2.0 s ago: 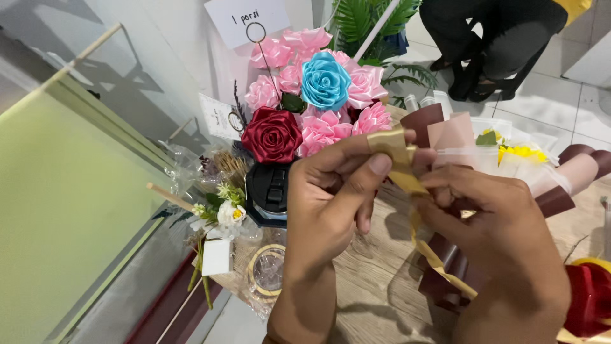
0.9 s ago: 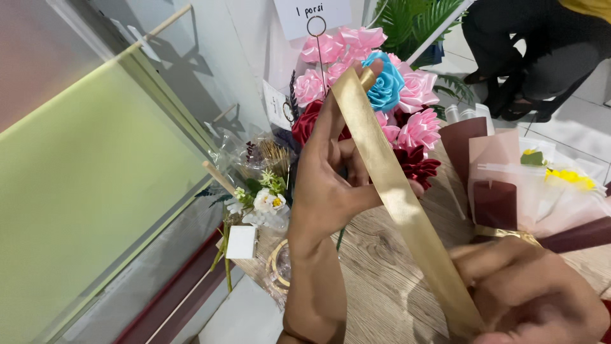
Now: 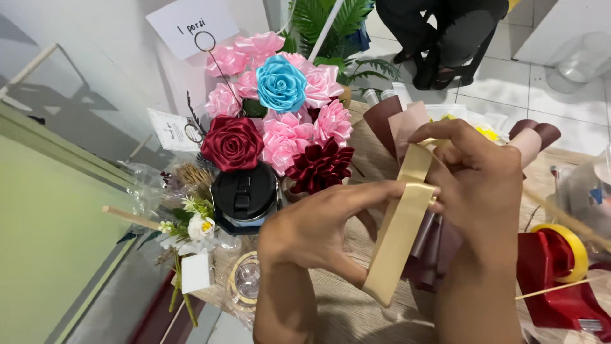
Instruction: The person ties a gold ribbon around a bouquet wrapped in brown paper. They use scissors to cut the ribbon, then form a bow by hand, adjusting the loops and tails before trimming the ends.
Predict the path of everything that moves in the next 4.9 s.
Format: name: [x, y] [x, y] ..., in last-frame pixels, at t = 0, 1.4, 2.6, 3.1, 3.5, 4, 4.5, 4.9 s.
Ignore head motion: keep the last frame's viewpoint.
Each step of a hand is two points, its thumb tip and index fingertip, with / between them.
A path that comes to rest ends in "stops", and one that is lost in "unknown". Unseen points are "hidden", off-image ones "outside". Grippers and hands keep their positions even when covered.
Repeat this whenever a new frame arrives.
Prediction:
gold satin ribbon: [401, 229] [359, 149] [350, 150] [405, 137] [396, 144] [396, 136] [377, 141] [304, 131]
left hand: [377, 289]/[415, 189] [386, 198]/[343, 98] [372, 193]/[339, 91] [414, 171]/[395, 109] [417, 164]/[397, 109] [405, 162]/[390, 117] [366, 137]/[365, 137] [327, 118]/[278, 99]
right hand: [425, 151]/[417, 145] [404, 189]/[393, 168] [370, 199]/[376, 174] [437, 190]/[463, 195] [488, 174]/[477, 158] [425, 152]/[439, 169] [431, 163]/[449, 177] [429, 160]/[425, 157]

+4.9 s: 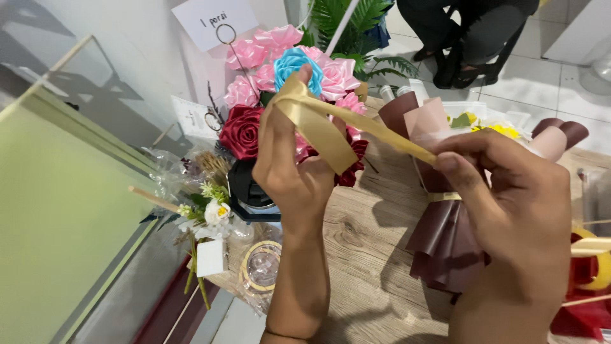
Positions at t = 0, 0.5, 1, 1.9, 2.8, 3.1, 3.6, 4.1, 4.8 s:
gold satin ribbon: [320, 124] [304, 127] [365, 126] [352, 130] [395, 139] [381, 148] [369, 144] [358, 141] [378, 161]
left hand: [343, 111]/[296, 91] [335, 111]/[289, 81] [381, 142]/[376, 100] [353, 125]/[334, 152] [392, 176]/[371, 102] [404, 163]/[368, 87] [402, 159]/[348, 76] [411, 178]/[348, 80] [424, 245]/[384, 83]
right hand: [446, 155]/[442, 152] [435, 216]/[426, 204] [378, 168]/[391, 145] [407, 260]/[410, 230] [445, 163]/[427, 176] [418, 204]/[413, 202] [414, 203]/[413, 196] [407, 224]/[408, 219] [420, 212]/[413, 202]

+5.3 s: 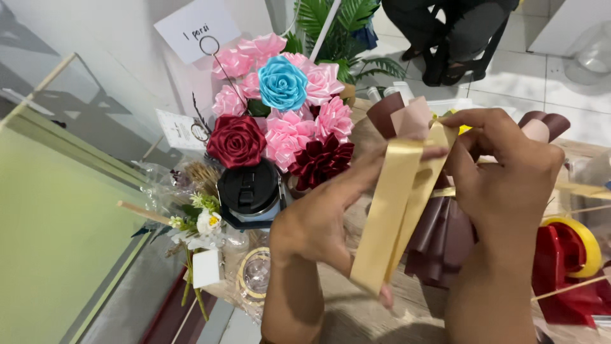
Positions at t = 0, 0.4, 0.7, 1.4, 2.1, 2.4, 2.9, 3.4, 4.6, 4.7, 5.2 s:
gold satin ribbon: [393, 210] [403, 218] [400, 228] [383, 145] [389, 119] [428, 132] [404, 126] [256, 133] [386, 156] [401, 160] [426, 185]
left hand: [384, 305]/[428, 150] [389, 311]/[443, 171] [374, 318]/[448, 195] [410, 215]/[377, 117] [422, 162]/[430, 164] [446, 165]/[438, 108] [437, 181]/[384, 82] [324, 189]/[219, 96] [434, 167]/[417, 108] [448, 182]/[437, 124] [449, 200]/[459, 158]
right hand: [473, 141]/[451, 124] [464, 138]/[461, 127] [466, 134]/[463, 126] [557, 153]/[535, 115] [537, 175]/[540, 147] [489, 113]/[451, 112] [493, 191]/[500, 198] [463, 244]/[477, 235] [455, 158]/[460, 153] [453, 168]/[449, 152] [464, 193]/[467, 184]

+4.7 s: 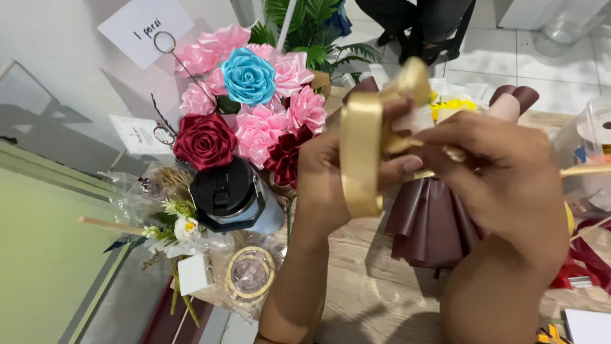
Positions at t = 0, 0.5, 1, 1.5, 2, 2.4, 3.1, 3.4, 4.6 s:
gold satin ribbon: [368, 148] [395, 171] [445, 217] [485, 294] [430, 257] [399, 245] [398, 249] [395, 247] [403, 252]
gold-handled scissors: hidden hidden [497, 336] [497, 336] outside outside [488, 336] [488, 330] [479, 342]
left hand: [415, 167]/[399, 108] [417, 185]/[425, 142] [503, 237]/[519, 207] [536, 315]/[534, 271] [470, 279]/[474, 240] [435, 264]/[439, 228] [432, 273]/[438, 231] [429, 270]/[434, 229] [435, 293]/[448, 261]
right hand: [421, 152]/[415, 136] [433, 177]/[435, 167] [553, 244]/[563, 238] outside outside outside outside outside outside

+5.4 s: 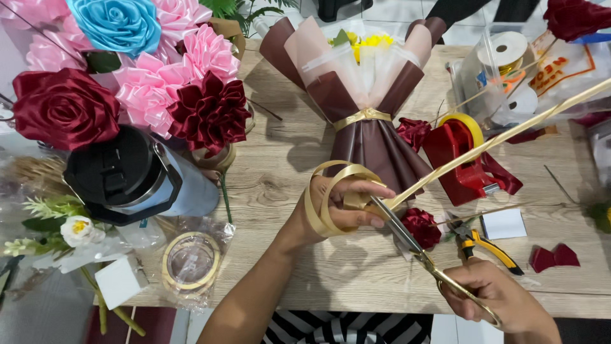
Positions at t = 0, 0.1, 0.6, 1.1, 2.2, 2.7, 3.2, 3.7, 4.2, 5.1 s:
gold satin ribbon: [342, 196] [345, 197] [344, 198] [362, 204] [418, 194] [482, 213] [385, 165] [371, 105] [349, 99] [398, 166]
gold-handled scissors: [426, 260] [427, 263] [424, 262] [469, 251] [521, 264] [515, 216] [520, 213] [529, 208] [544, 200] [544, 200]
left hand: [380, 226]/[390, 199] [384, 233]/[392, 202] [383, 232]/[391, 202] [391, 232]/[397, 195] [444, 206]/[454, 173] [507, 259]/[524, 217] [370, 152]/[378, 123] [379, 115]/[363, 110] [360, 120]/[364, 34] [417, 219]/[418, 148]
right hand: [465, 308]/[470, 306] [473, 314]/[470, 311] [470, 307]/[461, 308] [461, 292]/[491, 307] [495, 264]/[495, 279] [499, 230]/[518, 222] [473, 145]/[470, 126] [420, 119]/[389, 125] [375, 169]/[364, 169] [392, 111]/[378, 104]

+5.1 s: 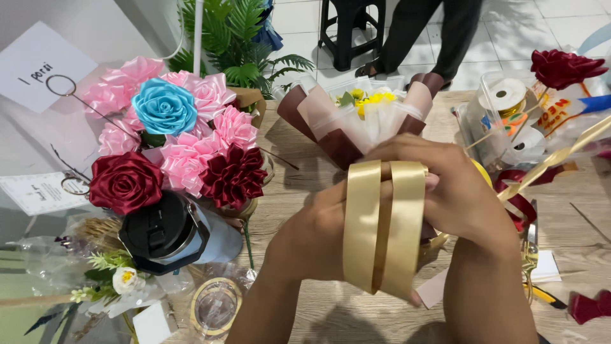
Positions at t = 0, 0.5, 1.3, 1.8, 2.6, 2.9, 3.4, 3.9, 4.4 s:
gold satin ribbon: [385, 225] [397, 189] [339, 146] [339, 149] [351, 154] [369, 170] [374, 170] [380, 166] [354, 159]
left hand: [406, 273]/[398, 210] [404, 228]/[407, 169] [358, 166]/[339, 136] [374, 184]/[340, 135] [341, 182]/[349, 155] [344, 193]/[363, 172] [376, 183]/[392, 160] [359, 183]/[381, 162] [391, 204]/[350, 140]
right hand: [377, 177]/[366, 171] [443, 122]/[440, 118] [356, 211]/[368, 173] [361, 184]/[364, 163] [342, 206]/[366, 144] [360, 208]/[351, 190] [360, 217]/[359, 203] [378, 188]/[382, 195] [393, 141]/[379, 123]

